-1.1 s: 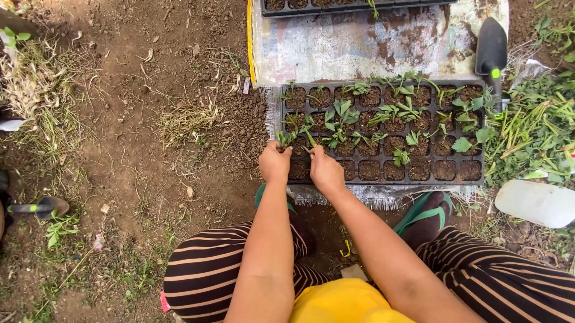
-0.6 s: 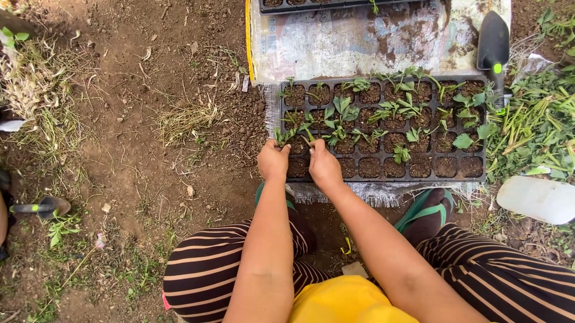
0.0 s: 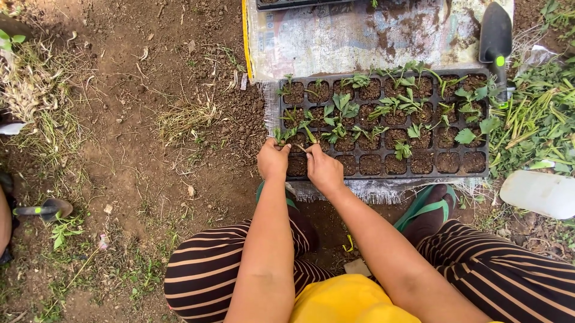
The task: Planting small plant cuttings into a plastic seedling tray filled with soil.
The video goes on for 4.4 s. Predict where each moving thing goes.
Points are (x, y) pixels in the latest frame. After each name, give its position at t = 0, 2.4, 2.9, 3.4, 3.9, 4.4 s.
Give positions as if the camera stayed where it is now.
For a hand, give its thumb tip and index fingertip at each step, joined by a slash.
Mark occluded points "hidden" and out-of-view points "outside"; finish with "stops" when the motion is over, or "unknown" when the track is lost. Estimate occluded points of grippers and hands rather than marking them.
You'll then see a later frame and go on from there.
thin wooden stick: (301, 148) hidden hidden hidden (432, 131) (322, 157)
small green cutting: (283, 135) (305, 129) (300, 133) (294, 135) stops
left hand: (288, 146)/(283, 145) (304, 142)/(300, 137) (305, 147)/(293, 134) (275, 128)/(272, 131) (289, 140)/(268, 144) (295, 145)/(283, 142)

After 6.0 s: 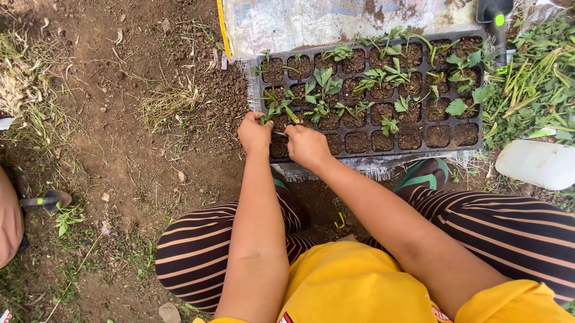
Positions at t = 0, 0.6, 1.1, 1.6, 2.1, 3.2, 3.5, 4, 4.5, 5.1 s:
thin wooden stick: (280, 134) (282, 132) (281, 134) (281, 133) (279, 133) hidden hidden hidden hidden (549, 136)
leafy cutting with long stem: hidden hidden hidden hidden hidden hidden hidden hidden (566, 84) (479, 119)
left hand: (271, 123)/(265, 118) (271, 122)/(264, 118) (271, 123)/(264, 118) (272, 124)/(264, 119) (272, 124)/(265, 118) (273, 22)/outside (478, 124)/(480, 118) (385, 164)/(386, 165) (509, 129)/(502, 115) (496, 121)/(496, 119)
right hand: (292, 140)/(289, 138) (296, 139)/(292, 138) (294, 139)/(291, 139) (294, 140)/(291, 138) (292, 139)/(291, 138) outside outside (492, 102)/(497, 101) (558, 99)/(562, 94) (506, 126)/(512, 127)

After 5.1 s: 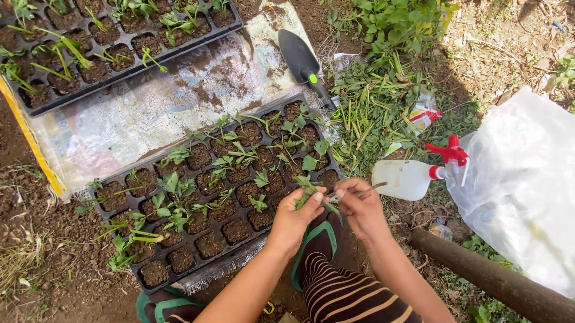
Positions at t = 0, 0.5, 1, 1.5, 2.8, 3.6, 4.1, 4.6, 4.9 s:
thin wooden stick: (368, 189) (363, 145) (300, 170) (292, 166) (220, 233) (136, 288) (135, 287) (138, 289) (141, 289)
leafy cutting with long stem: (311, 193) (300, 207) (297, 215) (293, 219) (47, 287) (124, 287) (141, 277) (145, 274) (136, 276)
left hand: (321, 194)/(324, 188) (307, 208)/(308, 198) (297, 213)/(300, 205) (291, 218)/(294, 210) (26, 322)/(9, 307) (106, 306)/(99, 303) (125, 294)/(120, 300) (129, 293)/(124, 299) (122, 293)/(115, 296)
right hand: (335, 191)/(340, 190) (354, 143)/(358, 139) (303, 168)/(300, 164) (297, 167)/(298, 165) (247, 243)/(232, 227) (148, 288)/(149, 283) (146, 285)/(145, 282) (149, 286)/(148, 284) (153, 288)/(151, 283)

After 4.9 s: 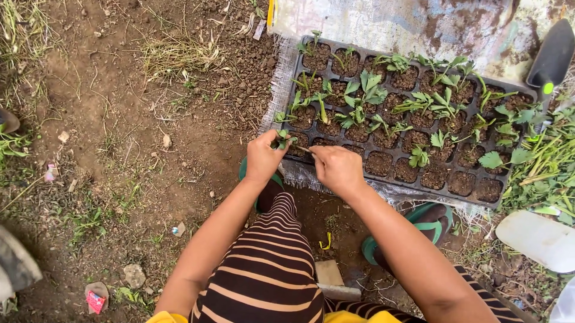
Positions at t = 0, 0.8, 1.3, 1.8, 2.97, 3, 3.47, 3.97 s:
thin wooden stick: (304, 149) (301, 154) (315, 138) (304, 133) outside outside (529, 175) hidden
leafy cutting with long stem: (284, 138) (284, 138) (283, 140) (285, 143) (272, 137) stops
left hand: (292, 140)/(287, 138) (294, 141)/(290, 135) (294, 142)/(290, 136) (295, 143)/(291, 138) (282, 154)/(263, 132) (280, 152)/(260, 130) (278, 139)/(275, 125) (279, 130)/(278, 113)
right hand: (315, 156)/(312, 151) (312, 160)/(305, 158) (326, 147)/(323, 141) (316, 140)/(312, 136) outside outside (526, 181)/(523, 173) outside

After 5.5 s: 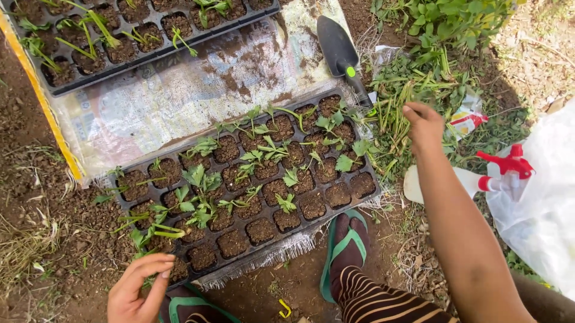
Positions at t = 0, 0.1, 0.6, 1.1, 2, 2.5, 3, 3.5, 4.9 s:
thin wooden stick: hidden hidden (255, 272) (198, 274) (188, 281) (188, 287) (192, 284) (191, 277) hidden
thin cutting with small leaves: (415, 95) (428, 105) (240, 261) (181, 278) hidden hidden hidden hidden (179, 272)
left hand: (168, 271)/(174, 263) (177, 275)/(185, 267) (233, 281)/(234, 259) (159, 302)/(162, 296) (177, 275)/(174, 281) (179, 276)/(179, 281) (181, 279)/(180, 283) (179, 278)/(181, 282) outside/(142, 313)
right hand: (405, 109)/(406, 105) (414, 121)/(423, 120) (243, 286)/(238, 277) (216, 275)/(213, 266) (203, 277)/(198, 274) (203, 286)/(201, 281) (203, 281)/(204, 276) (197, 272)/(204, 269) (420, 118)/(424, 107)

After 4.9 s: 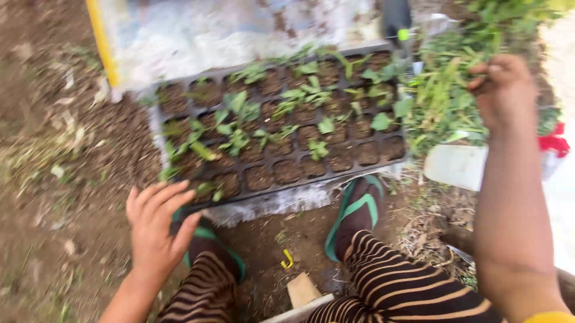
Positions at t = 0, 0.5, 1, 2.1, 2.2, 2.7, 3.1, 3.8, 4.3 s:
thin wooden stick: hidden hidden hidden (301, 209) (293, 204) (264, 184) (255, 192) (260, 180) hidden
short leafy green cutting: hidden hidden hidden (269, 184) (254, 188) (232, 179) (249, 179) (255, 177) (258, 179)
left hand: (198, 214)/(193, 195) (214, 200)/(215, 184) (221, 191)/(225, 182) (282, 187)/(294, 187) (269, 192)/(274, 186) (227, 187)/(232, 176) (234, 180)/(240, 176) (242, 173)/(246, 173) (246, 174)/(248, 175)
right hand: (484, 73)/(492, 61) (429, 108)/(419, 96) (449, 94)/(443, 88) (290, 195)/(283, 197) (275, 204)/(266, 205) (279, 187)/(276, 183) (268, 187)/(268, 187) (271, 178)/(270, 178) (270, 182)/(268, 180)

